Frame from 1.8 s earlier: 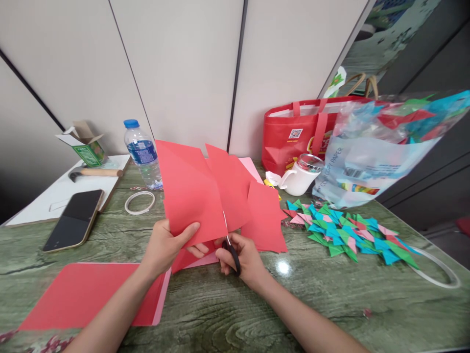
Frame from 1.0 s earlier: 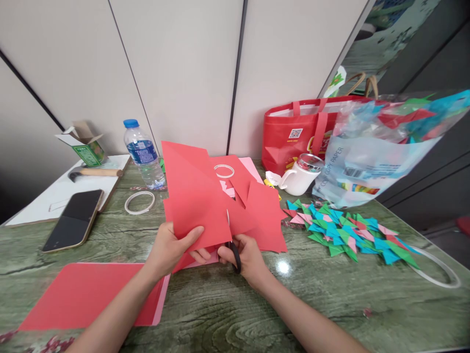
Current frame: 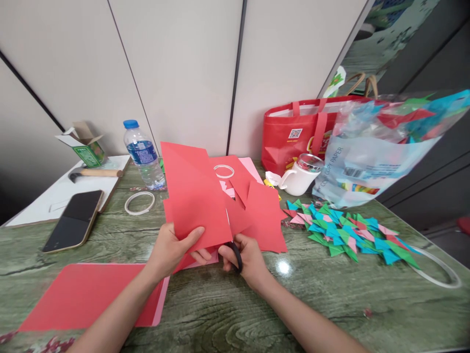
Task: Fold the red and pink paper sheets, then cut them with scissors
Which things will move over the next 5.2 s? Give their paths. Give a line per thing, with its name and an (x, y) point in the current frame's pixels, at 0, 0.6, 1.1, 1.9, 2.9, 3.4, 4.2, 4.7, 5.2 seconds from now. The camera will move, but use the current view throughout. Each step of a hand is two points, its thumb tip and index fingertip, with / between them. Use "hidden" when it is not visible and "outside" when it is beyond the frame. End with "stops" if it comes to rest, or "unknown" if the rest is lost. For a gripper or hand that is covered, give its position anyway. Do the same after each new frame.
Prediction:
black-handled scissors: (232, 243) (235, 241) (236, 241) (237, 240) (239, 238) (240, 236) (240, 237) (234, 235) (244, 227)
red paper half-sheet: (195, 197) (199, 202) (199, 201) (200, 203) (203, 204) (204, 205) (203, 205) (192, 200) (182, 196)
red paper half-sheet: (243, 217) (247, 213) (249, 215) (251, 215) (251, 215) (251, 215) (251, 214) (249, 215) (258, 218)
left hand: (207, 229)/(206, 240) (209, 231)/(208, 246) (209, 231)/(209, 246) (211, 233)/(211, 251) (215, 234)/(214, 254) (215, 236)/(215, 255) (218, 236)/(217, 249) (205, 228)/(206, 244) (188, 236)/(191, 218)
right hand: (215, 250)/(224, 249) (217, 254)/(220, 243) (219, 246)/(221, 243) (221, 245)/(223, 240) (225, 242)/(230, 249) (226, 241)/(225, 235) (227, 240)/(229, 245) (223, 251)/(223, 240) (257, 209)/(242, 213)

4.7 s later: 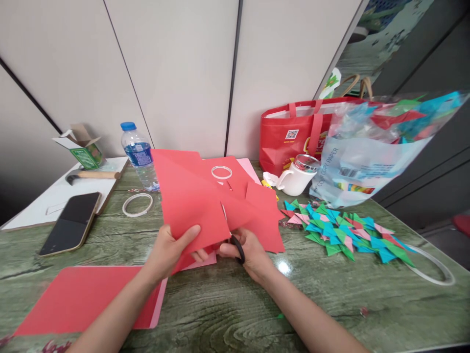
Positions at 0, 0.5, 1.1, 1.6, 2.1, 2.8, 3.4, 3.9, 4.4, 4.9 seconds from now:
black-handled scissors: (231, 236) (242, 228) (254, 221) (250, 225) (269, 212) (276, 208) (233, 235) (250, 225) (245, 227) (240, 230)
red paper half-sheet: (189, 201) (179, 197) (195, 229) (190, 210) (193, 208) (191, 200) (195, 201) (214, 203) (231, 204) (246, 205)
red paper half-sheet: (246, 216) (254, 219) (252, 263) (238, 258) (242, 213) (253, 219) (249, 247) stops
left hand: (202, 229)/(204, 245) (185, 238)/(188, 220) (176, 261)/(183, 250) (186, 237)/(190, 227) (186, 217)/(184, 226) (182, 213)/(186, 210) (188, 217)/(190, 202) (196, 221)/(193, 208) (203, 243)/(192, 206) (179, 219)/(180, 202)
right hand: (220, 252)/(221, 241) (254, 210)/(239, 214) (259, 209)/(242, 219) (241, 226)/(241, 221) (252, 212)/(261, 208) (265, 206)/(275, 203) (221, 243)/(220, 235) (235, 227)/(238, 218) unknown

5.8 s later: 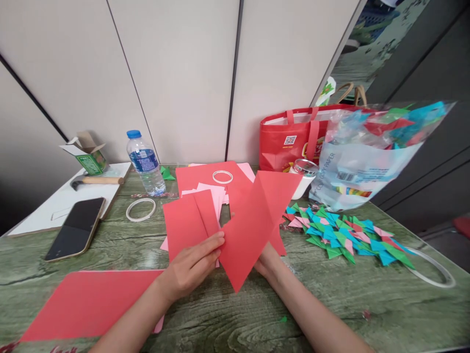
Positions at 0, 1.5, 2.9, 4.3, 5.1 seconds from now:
black-handled scissors: hidden (264, 216) (267, 216) (228, 254) (228, 254)
large creased red paper sheet: (256, 224) (212, 207) (216, 198) (207, 179) (206, 178)
left hand: (211, 261)/(225, 251) (188, 220)/(190, 223) (196, 231)/(197, 231) (196, 228)/(197, 246) (195, 228)/(196, 250)
right hand: (244, 227)/(238, 220) (246, 221)/(253, 214) (248, 221)/(258, 213) (214, 269)/(216, 252) (214, 270)/(215, 251)

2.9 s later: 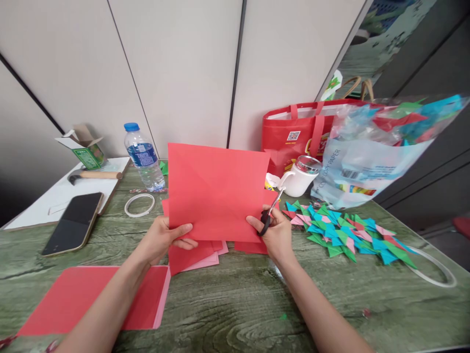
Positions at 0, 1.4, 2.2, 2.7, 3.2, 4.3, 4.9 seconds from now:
black-handled scissors: (268, 214) (228, 252) stops
large creased red paper sheet: (217, 194) (207, 175) (206, 173) (207, 174) (206, 172) (208, 181) (208, 180)
left hand: (196, 228)/(196, 228) (196, 225)/(196, 244) (195, 225)/(195, 247) (196, 226)/(196, 249) (196, 227)/(196, 253) (197, 225)/(197, 240) (197, 225)/(194, 249)
right hand: (248, 218)/(259, 210) (214, 267)/(215, 249) (214, 269)/(215, 249) (213, 265)/(216, 250) (211, 265)/(217, 250) (212, 262)/(216, 253) (212, 262)/(218, 255)

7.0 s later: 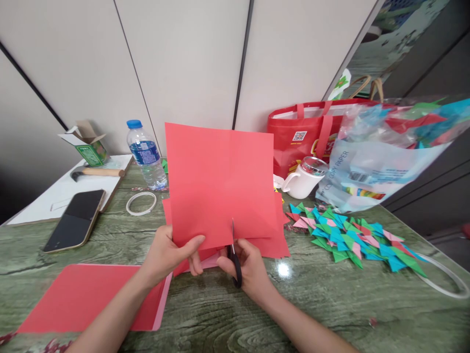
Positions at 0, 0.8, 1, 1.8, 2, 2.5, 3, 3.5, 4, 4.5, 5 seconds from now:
large creased red paper sheet: (222, 186) (222, 187) (222, 187) (216, 193) (218, 194) (218, 194) (218, 194) (218, 194) (203, 185) (210, 189) (209, 189)
left hand: (209, 237)/(200, 264) (208, 239)/(201, 263) (208, 239)/(201, 265) (194, 228)/(198, 222) (196, 228)/(200, 225) (195, 229)/(197, 224) (196, 228)/(198, 224) (198, 229)/(200, 226) (187, 220)/(188, 215) (192, 225)/(194, 215) (193, 226)/(194, 217)
right hand: (215, 261)/(226, 256) (217, 258)/(223, 255) (217, 257)/(224, 255) (214, 267)/(222, 254) (215, 266)/(221, 252) (216, 262)/(219, 252) (216, 259)/(226, 257) (215, 258)/(227, 261) (217, 261)/(220, 245) (220, 260)/(220, 221) (221, 258)/(223, 219)

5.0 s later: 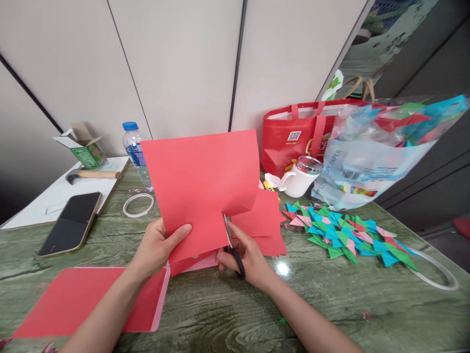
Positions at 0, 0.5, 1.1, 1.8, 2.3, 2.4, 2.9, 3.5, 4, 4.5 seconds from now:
large creased red paper sheet: (206, 189) (213, 195) (212, 193) (218, 201) (219, 201) (219, 201) (215, 208) stops
left hand: (190, 226)/(191, 217) (194, 230)/(197, 224) (194, 229)/(196, 222) (201, 235)/(203, 230) (202, 235)/(203, 231) (202, 235)/(202, 232) (192, 226)/(193, 221) (198, 231)/(198, 235) (199, 232)/(198, 239) (199, 232)/(198, 236)
right hand: (218, 258)/(219, 219) (218, 255)/(219, 219) (219, 258)/(218, 222) (218, 262)/(222, 243) (218, 258)/(225, 247) (219, 256)/(225, 248) (220, 261)/(222, 250) (216, 257)/(219, 239) (217, 258)/(221, 243) (218, 257)/(220, 245)

